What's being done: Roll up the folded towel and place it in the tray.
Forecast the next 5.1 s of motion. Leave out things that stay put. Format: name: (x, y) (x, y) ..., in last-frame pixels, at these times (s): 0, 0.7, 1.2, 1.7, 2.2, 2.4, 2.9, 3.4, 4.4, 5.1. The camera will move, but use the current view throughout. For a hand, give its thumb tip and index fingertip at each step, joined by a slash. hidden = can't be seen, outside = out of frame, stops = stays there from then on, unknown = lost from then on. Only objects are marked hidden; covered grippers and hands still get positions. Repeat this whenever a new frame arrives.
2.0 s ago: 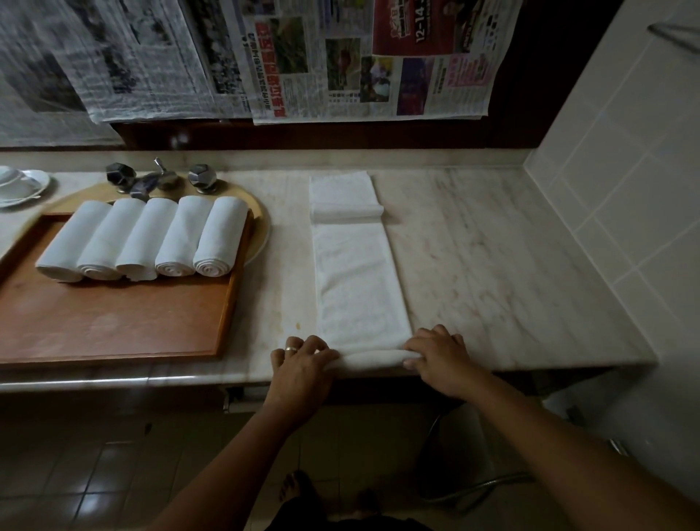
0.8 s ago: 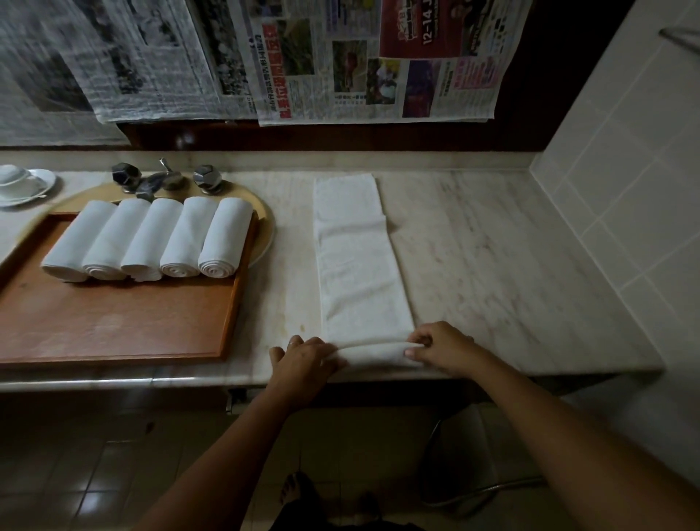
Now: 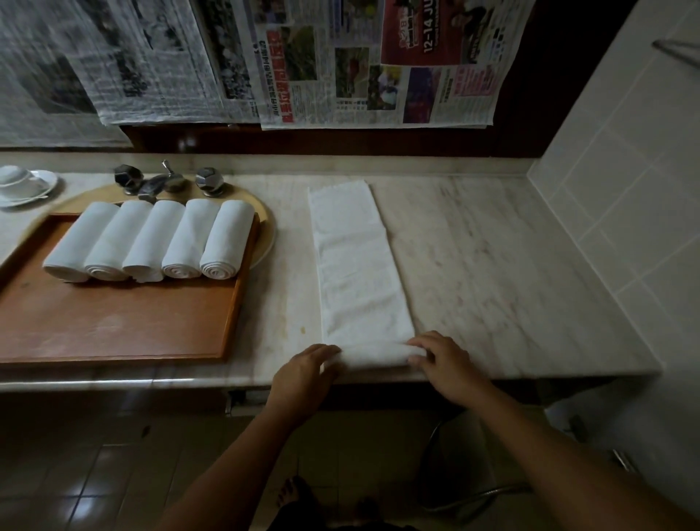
white hand towel: (360, 285) (356, 284) (356, 283) (353, 285) (354, 286) (354, 286) (353, 292) (350, 290) (351, 296) (353, 302)
left hand: (342, 359)/(340, 344) (333, 369)/(336, 357) (335, 346)/(334, 342) (342, 369)/(340, 354) (338, 342)/(328, 337) (338, 353)/(335, 353) (335, 349)/(333, 347) (340, 362)/(334, 350) (344, 369)/(332, 354) (337, 349)/(336, 350)
right hand: (407, 355)/(404, 347) (409, 361)/(407, 352) (407, 333)/(403, 335) (408, 356)/(404, 337) (402, 325)/(414, 325) (405, 328)/(411, 338) (401, 335)/(404, 330) (405, 344)/(403, 336) (403, 349)/(400, 329) (402, 327)/(408, 335)

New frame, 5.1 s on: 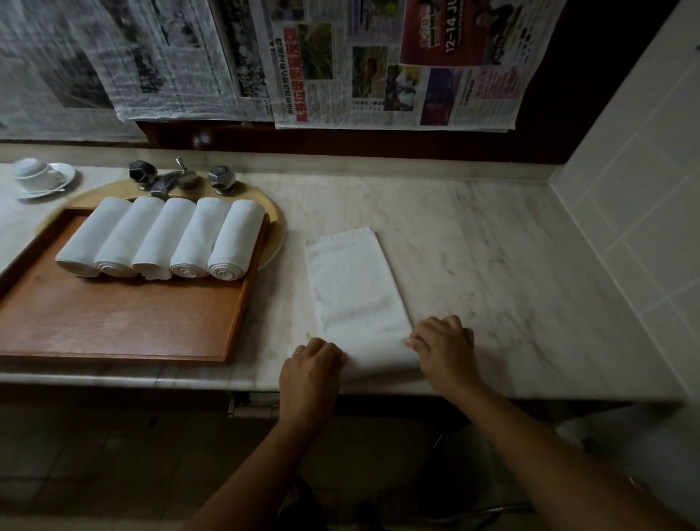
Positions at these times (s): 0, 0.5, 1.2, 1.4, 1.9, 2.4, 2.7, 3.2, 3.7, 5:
white hand towel: (360, 310) (361, 313) (361, 322) (362, 325) (361, 325) (362, 334) (359, 333) (363, 337) (357, 335) (364, 354)
left hand: (342, 358)/(341, 359) (339, 363)/(335, 346) (344, 381)/(333, 364) (332, 360)/(329, 353) (332, 350)/(330, 359) (330, 364)/(327, 354) (331, 349)/(326, 347) (331, 365)/(326, 348) (330, 348)/(328, 353) (333, 373)/(327, 350)
right hand: (410, 339)/(416, 347) (407, 345)/(404, 335) (410, 370)/(407, 345) (402, 352)/(400, 340) (403, 343)/(407, 348) (401, 355)/(403, 345) (402, 340)/(410, 339) (399, 362)/(401, 344) (399, 335)/(403, 341) (401, 365)/(399, 341)

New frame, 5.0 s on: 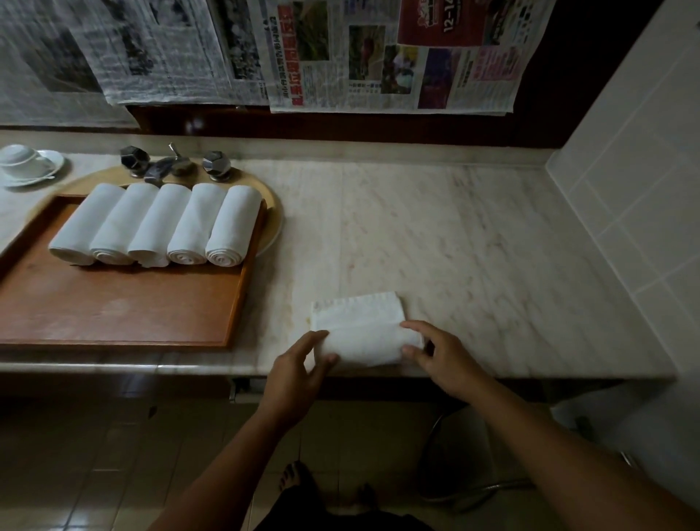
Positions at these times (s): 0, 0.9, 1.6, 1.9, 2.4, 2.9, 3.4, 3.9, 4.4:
white hand towel: (365, 336) (363, 339) (360, 332) (364, 327) (266, 234) (24, 191) (48, 221) stops
left hand: (335, 355)/(329, 333) (335, 359)/(321, 332) (324, 323)/(305, 346) (330, 320)/(316, 342) (216, 235)/(220, 249) outside (15, 234)/(33, 251) outside (0, 246)/(1, 271)
right hand: (402, 348)/(399, 324) (396, 346)/(396, 322) (388, 307)/(399, 313) (387, 306)/(395, 322) (294, 207)/(301, 217) (26, 148)/(53, 158) (46, 188)/(73, 190) (83, 164)/(98, 167) (210, 223)/(244, 219)

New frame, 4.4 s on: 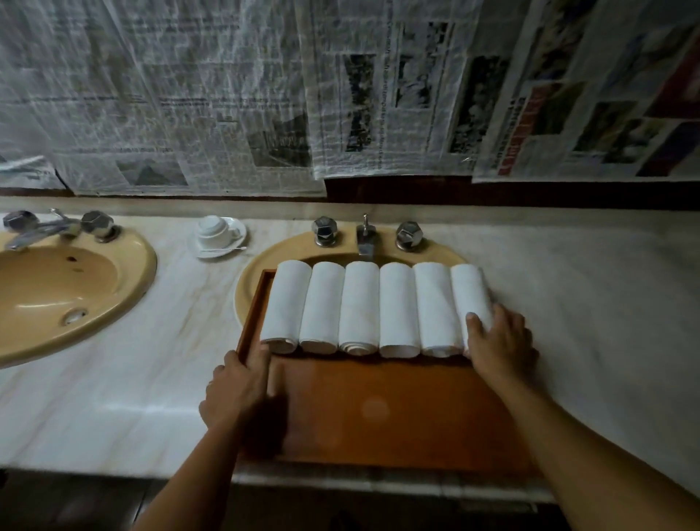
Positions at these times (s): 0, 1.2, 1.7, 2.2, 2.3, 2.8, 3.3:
white hand towel: (285, 305) (436, 321) outside outside outside outside outside
brown wooden tray: (377, 367) (520, 440) outside outside outside outside outside
left hand: (265, 342)/(243, 362) (402, 362)/(370, 355) (644, 372)/(595, 358) outside/(664, 332) outside/(662, 320) (695, 361)/(667, 324) outside/(674, 397)
right hand: (472, 315)/(496, 308) outside outside outside outside outside outside

